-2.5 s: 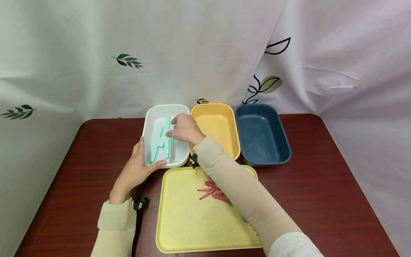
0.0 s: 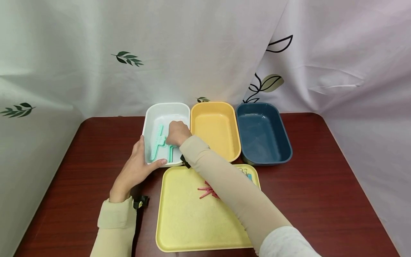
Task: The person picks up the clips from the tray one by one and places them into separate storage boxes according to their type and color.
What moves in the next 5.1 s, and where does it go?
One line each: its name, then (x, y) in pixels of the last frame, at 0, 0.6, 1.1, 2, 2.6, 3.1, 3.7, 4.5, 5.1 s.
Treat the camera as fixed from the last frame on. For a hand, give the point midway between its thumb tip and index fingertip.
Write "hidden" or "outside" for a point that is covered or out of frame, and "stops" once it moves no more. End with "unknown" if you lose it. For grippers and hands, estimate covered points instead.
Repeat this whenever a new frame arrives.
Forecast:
right hand: (165, 140) (167, 142) (168, 142) (168, 141) (168, 140) (171, 140) (184, 141) (200, 160) (209, 174)

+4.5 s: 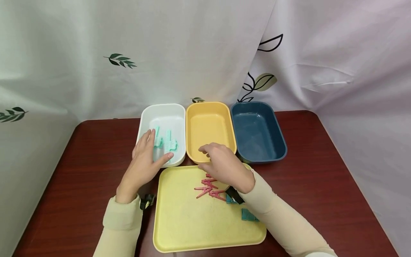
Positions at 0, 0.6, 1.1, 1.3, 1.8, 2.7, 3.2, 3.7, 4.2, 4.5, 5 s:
pink clothespin: (217, 194) (217, 194) (217, 194) (215, 193) (215, 194) (213, 196) (212, 194) (212, 187) (213, 179) (213, 172) (213, 159)
left hand: (158, 141) (179, 141) (187, 140) (187, 141) (190, 144) (191, 145) unknown
right hand: (195, 160) (204, 174) (210, 189) (212, 195) (216, 197) (215, 199) (213, 198) (215, 191) (215, 183) (214, 178) (214, 164)

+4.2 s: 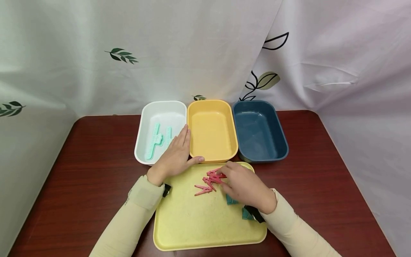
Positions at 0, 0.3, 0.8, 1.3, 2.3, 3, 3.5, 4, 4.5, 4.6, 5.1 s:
pink clothespin: (216, 178) (216, 172) (217, 159) (215, 147) (209, 128) (207, 119) (204, 117) (202, 121) (201, 126) stops
right hand: (216, 183) (215, 177) (216, 163) (213, 150) (208, 131) (206, 122) (203, 120) (200, 124) (199, 127) (199, 127) (203, 128)

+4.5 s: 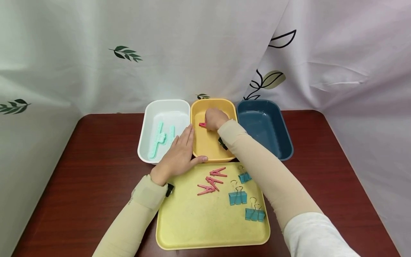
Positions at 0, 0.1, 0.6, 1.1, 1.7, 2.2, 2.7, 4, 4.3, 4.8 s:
right hand: (202, 126) (203, 126) (207, 128) (205, 125) (204, 124) (207, 129) (209, 136) (213, 161) (214, 167) (211, 171)

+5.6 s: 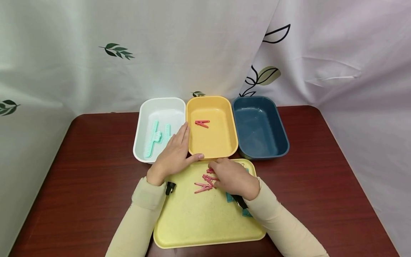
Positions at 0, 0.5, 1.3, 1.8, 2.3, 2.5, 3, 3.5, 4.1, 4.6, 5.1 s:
pink clothespin: (211, 171) (211, 171) (211, 174) (211, 175) (213, 176) (213, 176) (212, 175) (211, 173) (212, 168) (211, 160) (211, 153)
right hand: (209, 180) (211, 173) (211, 174) (211, 175) (213, 179) (214, 179) (212, 176) (211, 177) (211, 171) (210, 164) (211, 156)

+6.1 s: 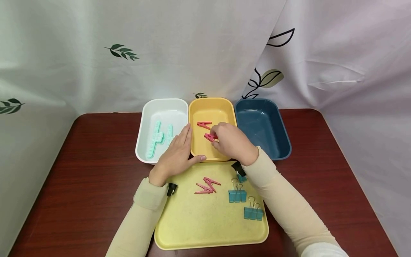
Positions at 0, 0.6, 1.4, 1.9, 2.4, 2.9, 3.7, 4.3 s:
pink clothespin: (211, 138) (209, 129) (204, 126) (203, 125) (202, 128) (200, 130) stops
right hand: (209, 140) (208, 132) (204, 127) (202, 127) (202, 129) stops

